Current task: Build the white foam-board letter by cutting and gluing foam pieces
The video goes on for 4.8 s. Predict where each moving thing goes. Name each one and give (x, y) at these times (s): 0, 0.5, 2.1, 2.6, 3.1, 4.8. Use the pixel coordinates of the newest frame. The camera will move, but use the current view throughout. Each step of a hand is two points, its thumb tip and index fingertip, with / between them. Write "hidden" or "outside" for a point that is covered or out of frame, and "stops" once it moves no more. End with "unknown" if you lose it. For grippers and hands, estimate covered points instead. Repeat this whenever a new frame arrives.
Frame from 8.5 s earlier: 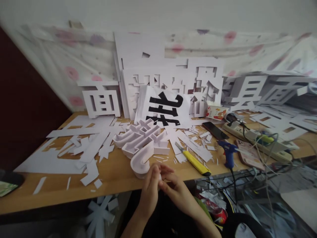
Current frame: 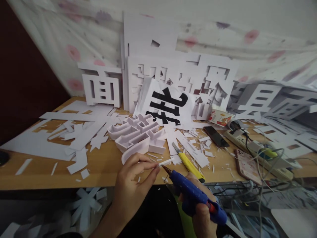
blue hot glue gun: (194, 195) (199, 192) hidden (190, 202) (193, 199) (196, 199)
small rectangular white foam strip: (165, 163) (165, 163) (162, 161) (163, 162) (161, 162) (159, 160)
left hand: (157, 166)/(159, 168) (155, 166)/(158, 169) (157, 163)/(155, 166) (158, 164)/(155, 166) (155, 163)/(150, 163) (154, 162)/(151, 165)
right hand: (197, 207)/(180, 199) (199, 199)/(186, 201) unknown

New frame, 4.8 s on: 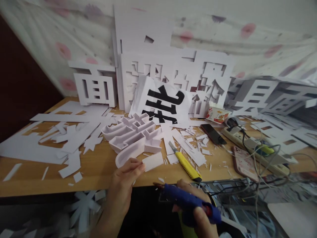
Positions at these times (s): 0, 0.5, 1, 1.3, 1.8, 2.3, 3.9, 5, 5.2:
blue hot glue gun: (189, 202) (226, 155) (225, 158) stops
small rectangular white foam strip: (153, 161) (149, 161) (149, 150) (144, 156) hidden hidden hidden (133, 164) (133, 165)
left hand: (146, 164)/(144, 167) (140, 163)/(134, 162) (146, 148)/(145, 150) (145, 152)/(144, 158) (141, 156)/(138, 167) (140, 156)/(135, 167) unknown
right hand: (195, 201)/(179, 195) (217, 153)/(220, 161) unknown

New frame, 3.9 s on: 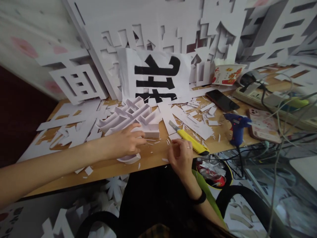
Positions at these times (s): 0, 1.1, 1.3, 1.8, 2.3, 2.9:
right hand: (172, 146)/(172, 143) (131, 145)/(134, 150) (130, 148)/(134, 154) (126, 148)/(139, 156) (129, 152)/(132, 157) (151, 140)/(151, 143)

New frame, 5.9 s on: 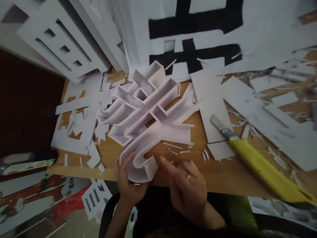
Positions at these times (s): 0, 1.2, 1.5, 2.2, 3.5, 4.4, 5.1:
small rectangular white foam strip: (151, 168) (149, 166) (147, 164) (143, 167) (143, 166) (149, 164) (149, 164)
white foam-board character with raised walls: (148, 114) (143, 119) (142, 116) (139, 118) (143, 117) stops
thin white foam sliver: (172, 145) (170, 146) (171, 143) (153, 160) (156, 168) (159, 172) (163, 176)
left hand: (149, 170)/(133, 154) (149, 173)/(133, 163) (147, 172)/(132, 161) (142, 178)/(128, 164) (142, 175)/(127, 162) (145, 173)/(131, 162) (146, 173)/(133, 163)
right hand: (171, 174)/(161, 158) (178, 151)/(176, 146) (178, 147)/(178, 145) (165, 167)/(158, 163) (173, 175)/(160, 168) unknown

